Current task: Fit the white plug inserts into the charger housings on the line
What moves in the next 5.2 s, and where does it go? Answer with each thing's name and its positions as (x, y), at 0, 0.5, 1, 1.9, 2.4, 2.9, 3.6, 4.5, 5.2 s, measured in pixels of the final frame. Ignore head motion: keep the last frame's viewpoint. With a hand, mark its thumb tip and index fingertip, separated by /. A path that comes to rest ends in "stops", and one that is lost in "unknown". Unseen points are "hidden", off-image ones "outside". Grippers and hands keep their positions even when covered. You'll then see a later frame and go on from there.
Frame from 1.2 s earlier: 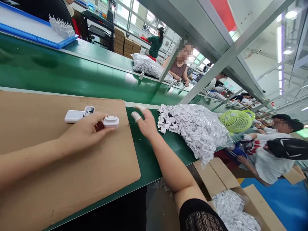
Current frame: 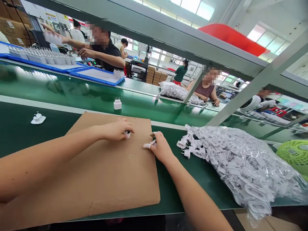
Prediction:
white charger housing: (127, 134) (140, 139) (139, 140) (133, 140) (137, 142) (129, 124) (122, 107) (28, 91) (28, 91)
white charger housing: (117, 130) (117, 130) (117, 130) (117, 130) (117, 130) (117, 130) (117, 130) (139, 142) (132, 141)
white two-pin plug insert: (151, 144) (153, 141) (150, 138) (135, 137) (139, 138) (130, 120) (122, 103) (25, 86) (25, 86)
white two-pin plug insert: hidden hidden hidden hidden hidden hidden (167, 132) (150, 137) (137, 139)
left hand: (130, 137)/(134, 135) (144, 145)/(143, 137) (144, 146)/(143, 140) (144, 145)/(142, 143) (142, 144)/(142, 139) unknown
right hand: (146, 145)/(150, 137) (149, 143)/(156, 131) (155, 141)/(153, 133) (148, 139)/(142, 134) (150, 143)/(143, 143) (160, 134)/(159, 129) (165, 133)/(165, 131) (148, 137)/(151, 133) (148, 144)/(139, 138)

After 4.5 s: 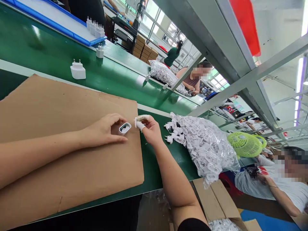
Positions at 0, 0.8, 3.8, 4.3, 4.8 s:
white charger housing: (125, 128) (116, 127) outside stops
white two-pin plug insert: (139, 123) (123, 125) outside stops
left hand: (125, 138)/(127, 123) (126, 132)/(125, 130) (114, 90)/(119, 88) stops
right hand: (135, 123)/(138, 119) (133, 130)/(123, 123) unknown

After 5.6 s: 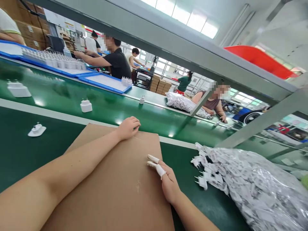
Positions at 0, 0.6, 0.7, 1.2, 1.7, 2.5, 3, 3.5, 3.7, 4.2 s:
right hand: (156, 164)/(145, 162) (149, 168)/(143, 171) (149, 169)/(142, 167) (148, 172)/(142, 166) (148, 173)/(141, 167) (148, 175)/(142, 168) stops

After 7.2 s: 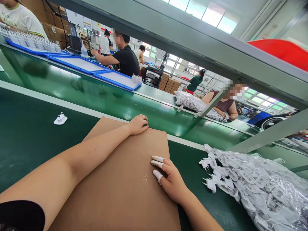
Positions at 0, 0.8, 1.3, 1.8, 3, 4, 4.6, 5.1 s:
right hand: (156, 171)/(149, 163) (156, 171)/(149, 163) (156, 172)/(149, 163) (156, 172)/(149, 163) (156, 172)/(149, 163) (156, 172)/(149, 164) (182, 151)/(182, 144) (197, 150)/(202, 150)

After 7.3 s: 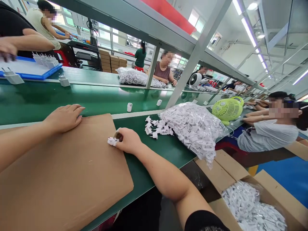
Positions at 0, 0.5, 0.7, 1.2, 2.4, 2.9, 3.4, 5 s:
white charger housing: (129, 107) (126, 108) (124, 109) (96, 134) (88, 149) (87, 152) (89, 153) (94, 151)
white two-pin plug insert: (113, 141) (117, 132) (116, 133) (116, 142) (105, 142) (105, 144) stops
right hand: (112, 143)/(115, 137) (118, 136)/(114, 132) (114, 134)/(115, 131) (116, 145)/(115, 140) (112, 143)/(100, 142) (113, 144)/(104, 144) (113, 144)/(103, 143) (115, 145)/(103, 141)

